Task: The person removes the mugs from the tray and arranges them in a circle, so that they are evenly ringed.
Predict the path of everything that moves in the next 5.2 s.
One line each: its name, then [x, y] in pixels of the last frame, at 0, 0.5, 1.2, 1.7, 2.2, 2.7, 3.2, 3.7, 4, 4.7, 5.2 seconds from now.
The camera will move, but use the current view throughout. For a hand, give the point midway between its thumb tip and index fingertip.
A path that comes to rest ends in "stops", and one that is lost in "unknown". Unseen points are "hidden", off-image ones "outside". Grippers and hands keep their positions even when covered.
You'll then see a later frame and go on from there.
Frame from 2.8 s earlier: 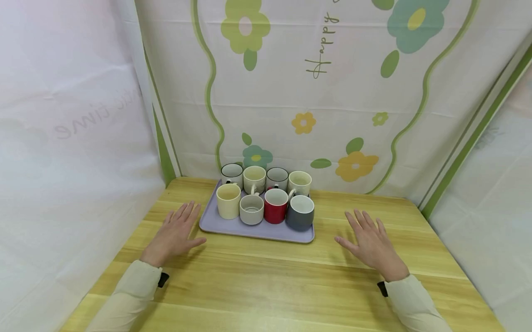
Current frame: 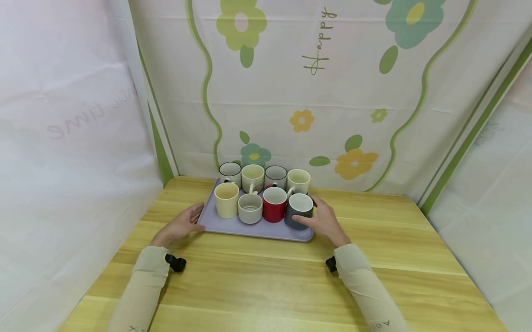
dark gray mug: [298, 211] [299, 211] [310, 204] [338, 198] [352, 194] [359, 195] stops
right hand: [300, 207] [299, 208] [312, 201] [343, 194] [358, 190] [367, 192] [366, 195] [367, 186] [343, 183] [282, 196] [271, 199]

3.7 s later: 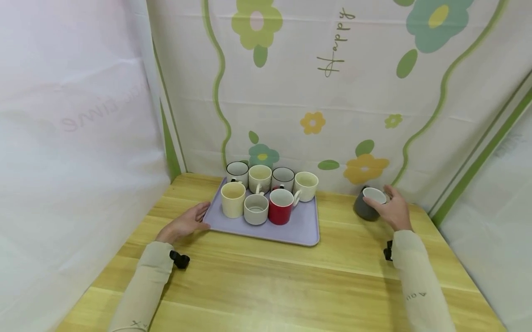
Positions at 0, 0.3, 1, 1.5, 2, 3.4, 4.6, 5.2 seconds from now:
red mug: [280, 207] [280, 207] [280, 207] [280, 207] [282, 210] [346, 211] [352, 211] [352, 210]
right hand: [377, 193] [353, 188] [289, 198] [278, 202] [281, 204] [347, 205] [356, 205] [356, 201]

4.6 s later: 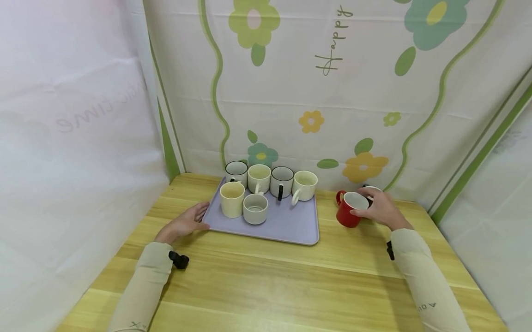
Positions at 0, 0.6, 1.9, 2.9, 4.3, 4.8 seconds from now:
short off-white mug: [255, 208] [255, 208] [255, 208] [254, 209] [339, 227] [391, 237]
right hand: [356, 203] [355, 200] [261, 207] [254, 208] [340, 227] [392, 236]

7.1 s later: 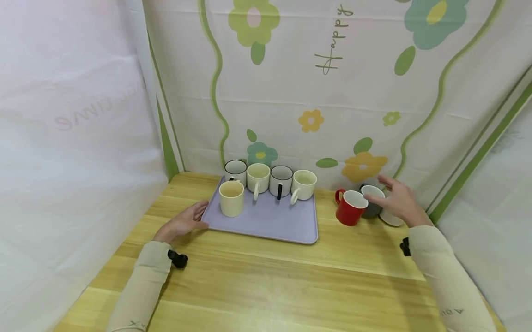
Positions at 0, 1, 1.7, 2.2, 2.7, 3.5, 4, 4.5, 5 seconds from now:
pale yellow mug: [232, 198] [232, 198] [231, 198] [234, 204] [245, 212] [326, 230] [401, 240] [424, 232] [422, 229]
right hand: [373, 186] [248, 189] [230, 191] [232, 196] [243, 204] [330, 221] [409, 229] [436, 223] [433, 222]

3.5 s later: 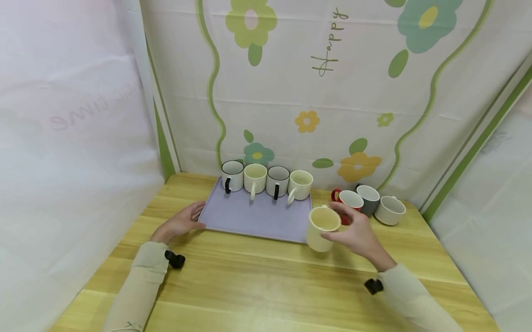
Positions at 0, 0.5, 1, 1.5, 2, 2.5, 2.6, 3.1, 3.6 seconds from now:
pale yellow mug: [322, 229] [395, 238] [418, 230] [415, 228] stops
right hand: [326, 220] [403, 228] [429, 221] [426, 220] [424, 219] [366, 202] [351, 201] [299, 199] [291, 193]

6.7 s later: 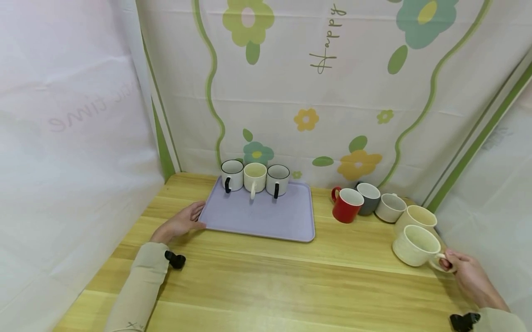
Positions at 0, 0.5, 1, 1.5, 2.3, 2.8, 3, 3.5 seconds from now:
white mug with black rim and handle: [278, 180] [278, 180] [278, 180] [278, 180] [278, 181] [277, 192] [281, 195] [315, 212]
right hand: [447, 256] [450, 241] [364, 216] [294, 198] [274, 189] [280, 198] [286, 201] [325, 223]

